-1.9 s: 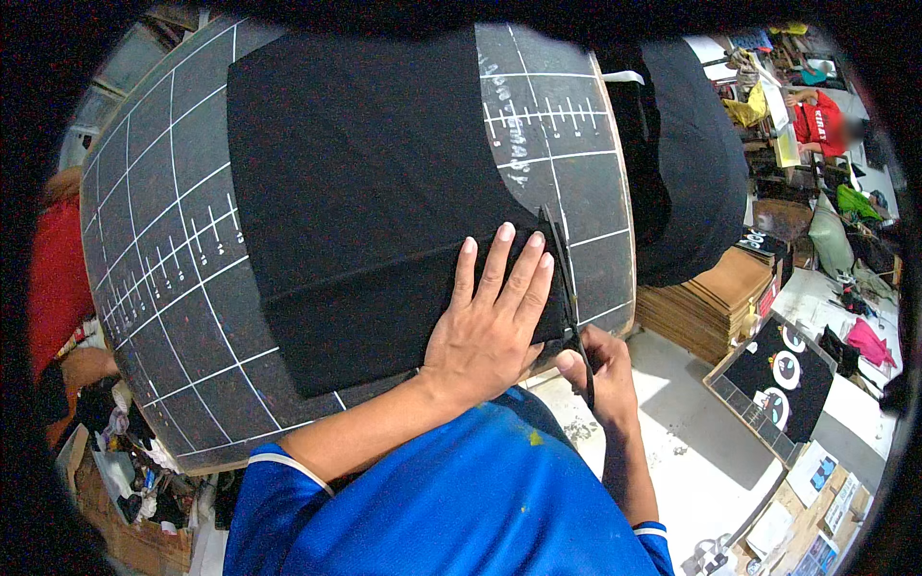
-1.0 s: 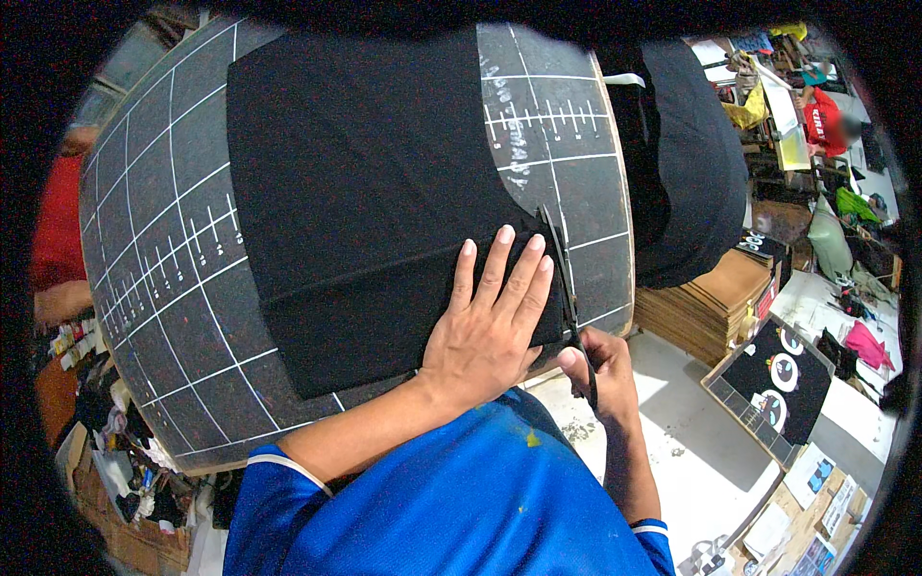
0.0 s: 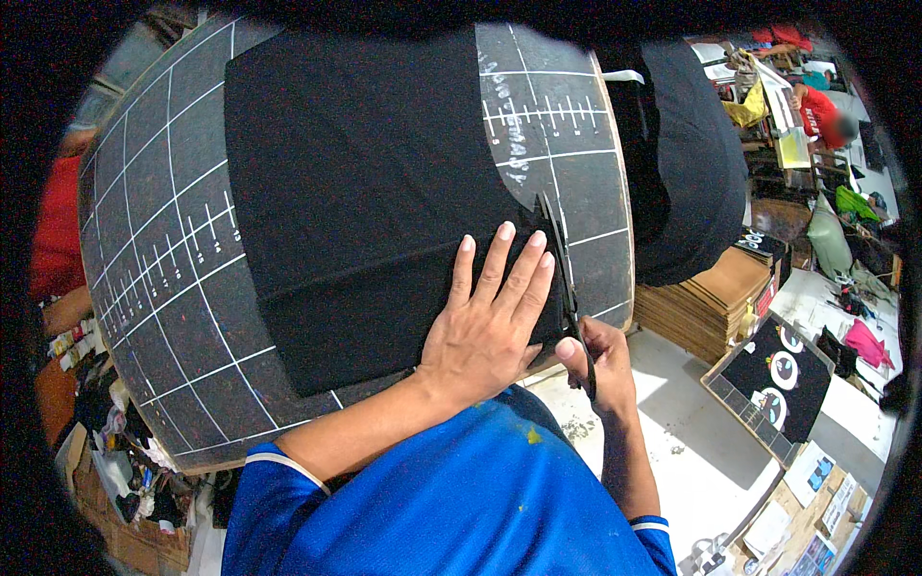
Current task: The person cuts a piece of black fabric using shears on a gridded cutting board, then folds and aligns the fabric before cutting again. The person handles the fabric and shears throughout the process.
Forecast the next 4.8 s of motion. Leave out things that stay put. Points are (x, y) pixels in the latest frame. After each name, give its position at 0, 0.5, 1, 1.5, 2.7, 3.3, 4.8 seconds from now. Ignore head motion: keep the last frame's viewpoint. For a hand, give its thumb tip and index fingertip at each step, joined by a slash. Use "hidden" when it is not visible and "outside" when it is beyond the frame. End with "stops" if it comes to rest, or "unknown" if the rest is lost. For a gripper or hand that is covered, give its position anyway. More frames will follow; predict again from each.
black fabric scrap strips: hidden hidden hidden hidden (575, 247) (575, 247) (191, 490)
left hand: (540, 342)/(543, 259) (535, 342)/(543, 260) (532, 343)/(543, 259) (527, 341)/(543, 256) (513, 331)/(542, 251) (517, 328)/(544, 250) (169, 510)/(168, 497)
right hand: (548, 341)/(569, 360) (543, 330)/(554, 345) (547, 332)/(566, 355) (547, 330)/(569, 361) (565, 326)/(565, 348) (562, 300)/(567, 333) (539, 235)/(540, 227)

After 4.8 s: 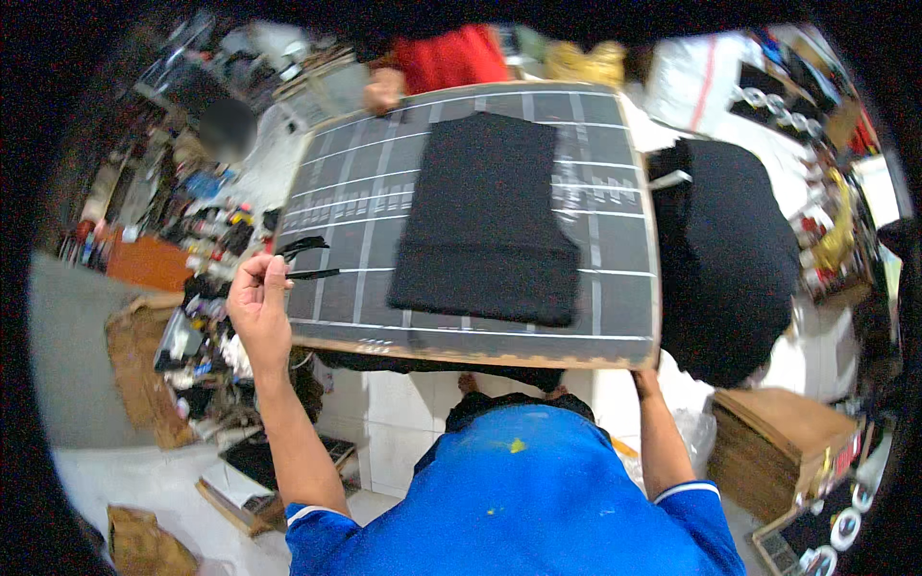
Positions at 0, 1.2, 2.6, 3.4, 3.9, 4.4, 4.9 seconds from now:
black fabric panel: (486, 223) (486, 223) (488, 243) (405, 269) (351, 194) (368, 284) (350, 278)
left hand: (276, 258)/(279, 260) (293, 234)/(288, 208) (457, 204)/(463, 218) (372, 160)/(388, 174) (215, 143)/(235, 135) (210, 224)/(221, 220) (232, 222)/(244, 217)
right hand: (627, 342)/(630, 337) (594, 163)/(598, 152) (465, 194)/(472, 194) (380, 167)/(406, 159) (565, 15)/(554, 37) (634, 346)/(624, 335) (650, 346)/(625, 336)

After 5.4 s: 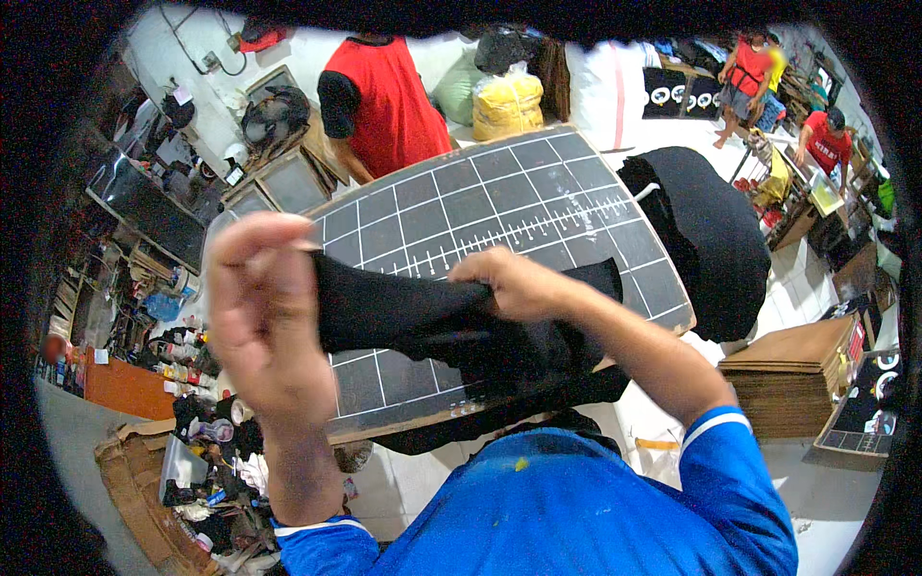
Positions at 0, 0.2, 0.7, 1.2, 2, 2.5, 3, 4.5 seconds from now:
black fabric panel: (447, 320) (396, 238) (392, 148) (414, 183) (394, 101) (445, 223) (455, 244) (463, 302)
left hand: (283, 253)/(291, 227) (98, 189)/(110, 147) unknown
right hand: (474, 315)/(440, 292) (492, 138)/(463, 106) outside unknown

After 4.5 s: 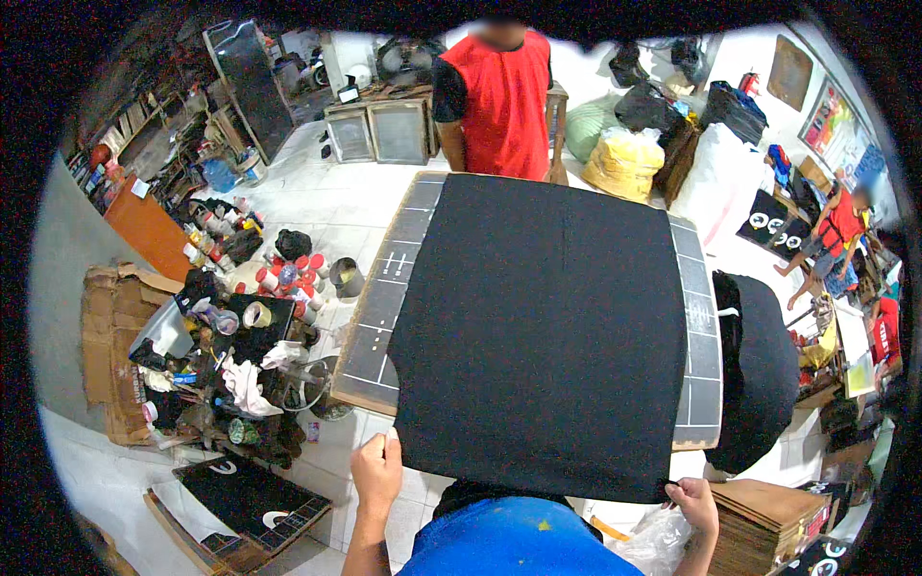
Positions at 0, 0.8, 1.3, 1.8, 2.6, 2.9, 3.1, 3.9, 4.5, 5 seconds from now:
black fabric panel: (545, 334) (540, 343) (540, 347) (539, 348) (541, 331) (561, 318) (566, 314) (573, 303) (578, 303) (570, 320)
left hand: (391, 432)/(387, 456) (388, 442)/(383, 462) (391, 446)/(386, 470) (394, 449)/(389, 470) (402, 446)/(393, 463) (458, 415)/(449, 414) (563, 409)/(568, 394) (586, 403)/(604, 398) (565, 434)/(580, 414) (528, 457)/(546, 448)
right hand: (667, 487)/(669, 501) (662, 494)/(661, 506) (662, 500)/(661, 513) (657, 500)/(656, 512) (638, 490)/(639, 497) (680, 431)/(686, 429) (671, 409)/(681, 411) (669, 377)/(671, 375) (668, 378)/(681, 362) (675, 369)/(686, 353)

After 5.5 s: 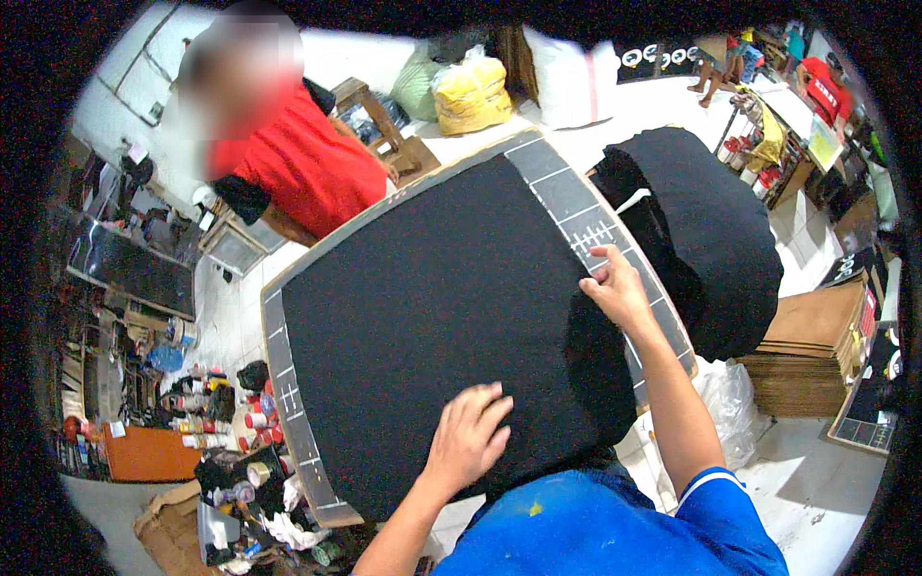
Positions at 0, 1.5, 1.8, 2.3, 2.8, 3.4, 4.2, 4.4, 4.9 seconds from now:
black fabric panel: (449, 338) (467, 333) (469, 332) (465, 334) (459, 332) (458, 336) (454, 336) (453, 335) (460, 338)
left hand: (505, 430)/(507, 400) (518, 227)/(506, 189) (530, 235)/(525, 197) (539, 258)/(535, 214) (557, 288)/(554, 240) (568, 326)/(574, 274) (586, 367)/(592, 311) (586, 390)/(603, 340) (535, 476)/(529, 459)
right hand: (584, 284)/(593, 254) (533, 209)/(537, 178) (547, 226)/(548, 195) (559, 248)/(562, 213) (575, 276)/(579, 240) (594, 322)/(597, 315) (615, 368)/(618, 364) (619, 373)/(621, 371) (609, 436)/(611, 430)

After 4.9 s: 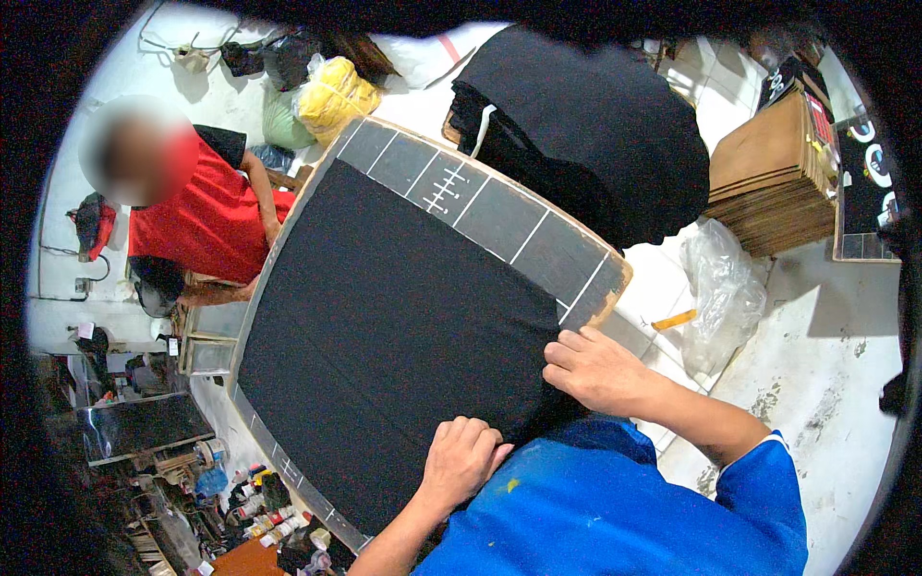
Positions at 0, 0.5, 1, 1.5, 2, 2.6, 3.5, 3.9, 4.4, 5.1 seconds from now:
left hand: (511, 451)/(496, 437) (505, 419)/(494, 401) (559, 432)/(585, 389) (495, 469)/(484, 424) (469, 473)/(431, 441) (415, 427)/(373, 407) (332, 328)/(304, 309) (270, 353)/(249, 355) (335, 389)/(305, 369) (375, 469)/(339, 463)
right hand: (561, 385)/(562, 377) (560, 401)/(565, 388) (628, 349)/(637, 340) (486, 379)/(443, 345) (472, 424)/(422, 411) (373, 352)/(332, 346) (302, 294)/(282, 297) (300, 297)/(281, 297) (376, 345)/(339, 360) (361, 372)/(328, 366)

